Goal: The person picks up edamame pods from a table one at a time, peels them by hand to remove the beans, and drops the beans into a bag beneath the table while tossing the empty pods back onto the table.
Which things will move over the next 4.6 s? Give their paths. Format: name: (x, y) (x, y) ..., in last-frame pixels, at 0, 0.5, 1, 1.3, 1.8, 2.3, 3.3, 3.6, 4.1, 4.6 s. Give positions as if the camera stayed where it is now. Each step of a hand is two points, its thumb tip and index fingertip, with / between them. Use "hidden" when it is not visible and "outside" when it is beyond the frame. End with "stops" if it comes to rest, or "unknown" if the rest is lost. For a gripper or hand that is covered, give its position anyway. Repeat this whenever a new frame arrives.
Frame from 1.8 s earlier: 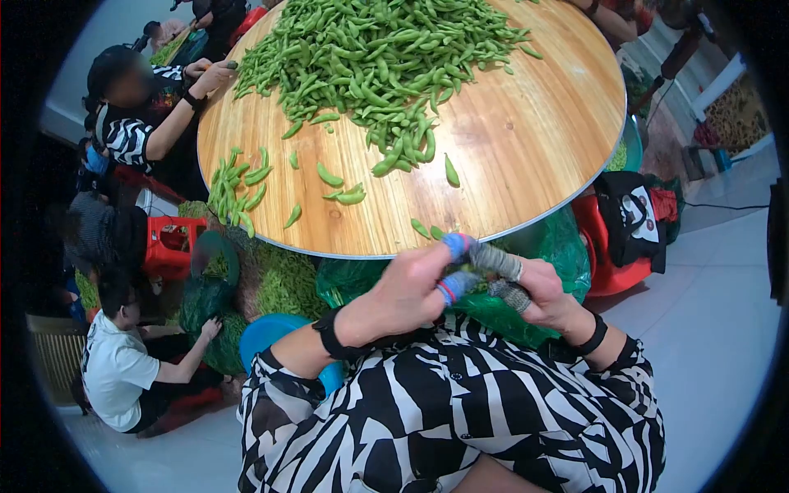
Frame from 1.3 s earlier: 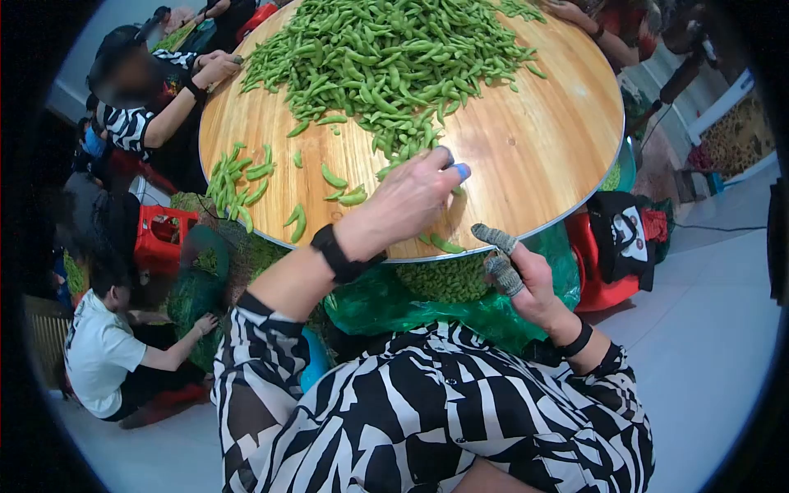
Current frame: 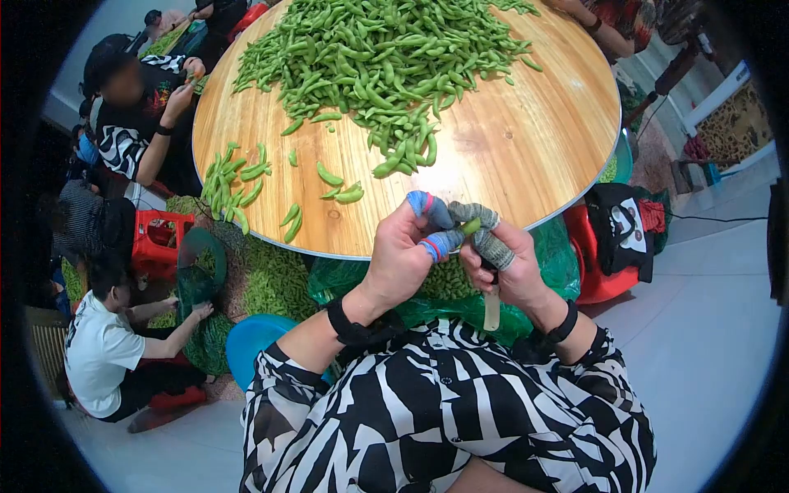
green edamame pod: (444, 239) (444, 239) (444, 239) (444, 239) (444, 239) (409, 223) (443, 196) (453, 205) (460, 209) (450, 215)
left hand: (453, 234)/(450, 220) (443, 231)/(443, 218) (445, 231)/(442, 222) (451, 226)/(438, 206) (362, 191)/(372, 178) (385, 226)/(397, 216) (429, 211)/(425, 209) (438, 220)/(436, 215) (439, 226)/(435, 217) (433, 230)/(435, 207)
right hand: (482, 237)/(459, 215) (489, 237)/(468, 235) (481, 236)/(461, 210) (470, 250)/(453, 218) (496, 248)/(488, 220) (487, 254)/(479, 233) (475, 212)/(444, 204) (477, 212)/(451, 228) (475, 219)/(456, 223) (472, 215)/(455, 220)

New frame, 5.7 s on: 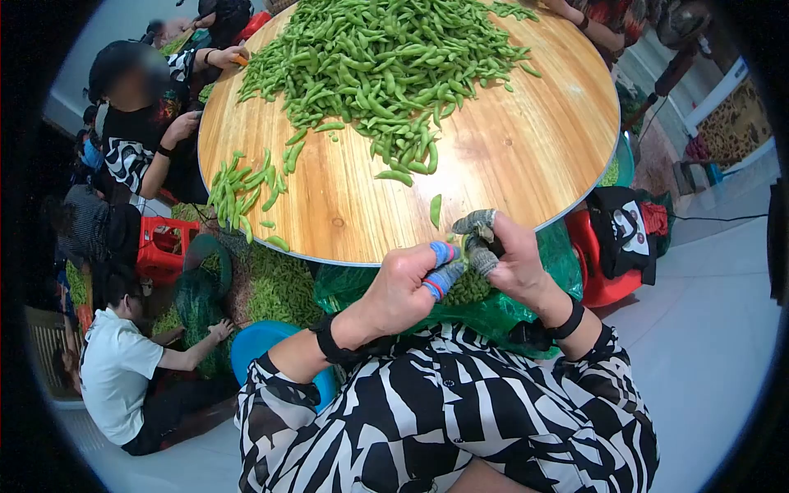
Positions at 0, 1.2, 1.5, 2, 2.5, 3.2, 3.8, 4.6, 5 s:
small knife with cream handle: hidden (531, 256) (536, 266) (516, 287) (490, 313) (499, 313) (497, 309) hidden hidden
green edamame pod: (461, 250) (341, 207) (317, 198) stops
green edamame pod: (435, 210) (435, 210) (442, 216) (452, 228) (450, 229) (460, 232) (457, 224) (463, 230) (477, 240)
left hand: (451, 270)/(456, 259) (368, 201)/(378, 184) (437, 214)/(435, 200) (444, 235)/(443, 225) (438, 236)/(427, 221) (440, 246)/(439, 228) (439, 236)/(440, 227) (441, 242)/(446, 220) (451, 256)/(460, 244)
right hand: (467, 251)/(463, 226) (454, 244)/(457, 231) (464, 277)/(465, 267) (469, 256)/(457, 223) (471, 252)/(442, 219) (476, 240)/(448, 226) (470, 242)/(444, 218) (466, 252)/(455, 215) (472, 254)/(465, 226)

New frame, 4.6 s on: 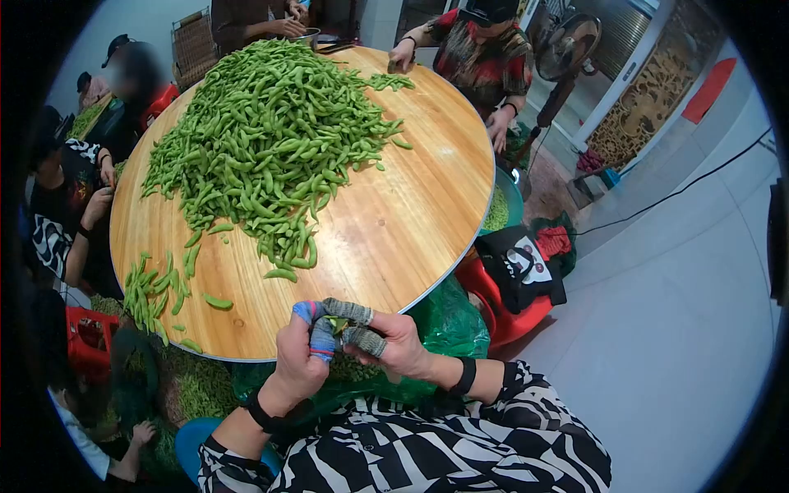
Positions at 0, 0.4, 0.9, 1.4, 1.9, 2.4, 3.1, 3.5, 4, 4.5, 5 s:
green edamame pod: (337, 324) (353, 329) (356, 331) (304, 332) (228, 321) stops
green edamame pod: (281, 274) (281, 274) (281, 274) (281, 274) (291, 283) (330, 310) (337, 329) (330, 321) (337, 316) (348, 336) (357, 352)
left hand: (326, 332)/(327, 312) (338, 343)/(343, 331) (341, 339)/(343, 328) (291, 342)/(296, 327) (273, 286)/(279, 273) (317, 321)/(323, 316) (310, 327)/(323, 327) (314, 337)/(307, 330) (324, 337)/(332, 331) (340, 354)/(336, 352) (350, 355)/(353, 352)
right hand: (348, 339)/(333, 307) (356, 338)/(345, 315) (350, 346)/(349, 323) (361, 354)/(348, 337) (352, 341)/(334, 320) (356, 304)/(339, 343) (353, 317)/(336, 338) (344, 320)/(328, 326) (334, 337)/(325, 313) (355, 347)/(346, 329) (368, 360)/(361, 346)

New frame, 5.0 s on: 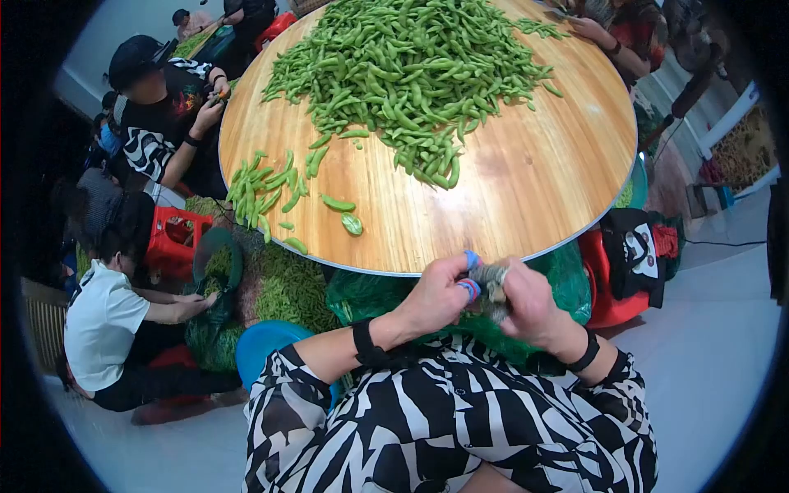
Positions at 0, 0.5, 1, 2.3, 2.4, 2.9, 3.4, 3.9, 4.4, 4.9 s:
green edamame pod: (481, 286) (504, 288) (334, 206) hidden hidden hidden hidden hidden hidden hidden
green edamame pod: hidden hidden hidden (346, 137) (341, 145) (462, 240) (464, 244) (463, 256) (457, 250) (472, 255)
left hand: (474, 286)/(478, 285) (494, 299)/(497, 272) (330, 216)/(331, 203) (338, 144)/(337, 142) (334, 152)/(335, 153) (442, 245)/(444, 248) (444, 248)/(457, 236) (437, 245)/(448, 253) (448, 262)/(443, 250) (448, 278)/(458, 264)
right hand: (491, 297)/(493, 280) (516, 296)/(510, 269) (514, 297)/(501, 280) (501, 287)/(491, 244) (501, 282)/(492, 241) (488, 254)/(457, 235) (490, 263)/(458, 253) (489, 255)/(465, 263) (482, 247)/(463, 261) (467, 269)/(477, 231)

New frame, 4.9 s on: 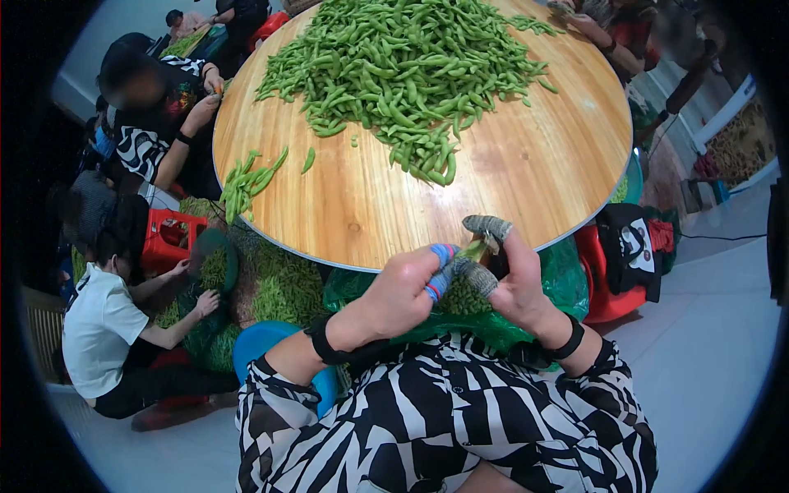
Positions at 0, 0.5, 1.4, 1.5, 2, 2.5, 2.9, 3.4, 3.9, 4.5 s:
small knife with cream handle: hidden hidden hidden hidden hidden hidden hidden hidden (510, 332) (508, 308)
green edamame pod: (471, 251) (465, 285) (356, 196) (329, 183) hidden hidden hidden hidden hidden hidden
small heap of empty pods: (247, 184) (247, 184) (247, 184) (247, 184) (236, 206) hidden hidden hidden hidden hidden
left hand: (447, 275)/(457, 261) (446, 297)/(453, 288) (346, 196)/(349, 188) (319, 183)/(325, 172) (244, 176)/(241, 168) (240, 215)/(241, 209) (320, 240)/(323, 233) (426, 181)/(432, 169) (431, 168)/(430, 158) (443, 183)/(444, 167)
right hand: (466, 266)/(475, 227) (483, 286)/(476, 266) (484, 309)/(469, 297) (481, 310)/(464, 296) (468, 319)/(456, 307) (475, 317)/(465, 305) (487, 307)/(476, 291) (496, 298)/(483, 286) (510, 268)/(493, 289) (512, 233)/(485, 220)

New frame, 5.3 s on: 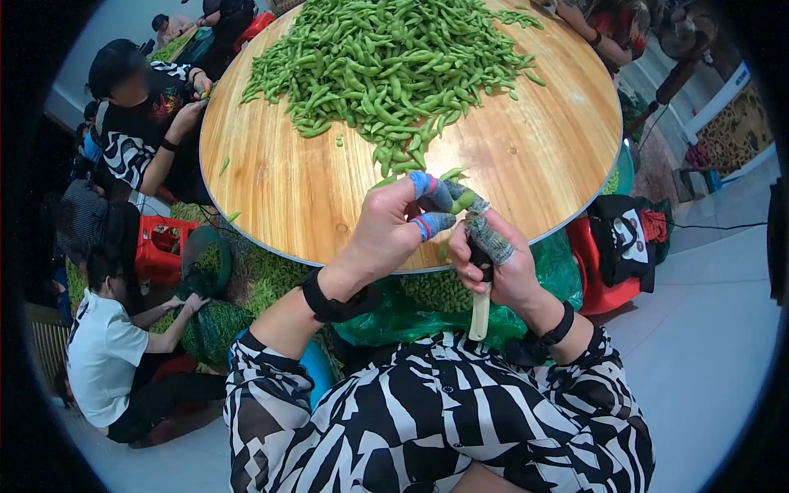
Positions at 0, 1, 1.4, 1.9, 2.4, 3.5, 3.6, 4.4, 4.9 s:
small knife with cream handle: (481, 299) (491, 334) (494, 332) hidden hidden (498, 315) (496, 319) (498, 320) (504, 337)
green edamame pod: (464, 201) (453, 255) (453, 246) (461, 249) (435, 295) hidden hidden hidden hidden
green edamame pod: hidden hidden hidden hidden (456, 243) (471, 232) (464, 228) (465, 240) (467, 265)
left hand: (444, 220)/(446, 200) (433, 270)/(414, 253) (432, 264)/(434, 251) (440, 270)/(448, 257) (410, 313)/(415, 298) (461, 244)/(460, 243) (451, 236)/(453, 235) (441, 246)/(449, 239) (448, 264)/(453, 256)
right hand: (492, 207)/(465, 251) (473, 236)/(476, 289) (478, 230)/(473, 269) (461, 271)/(462, 231) (479, 298)/(475, 283) (486, 248)/(461, 220) (485, 248)/(455, 222) (477, 258)/(457, 255) (486, 247)/(476, 278)

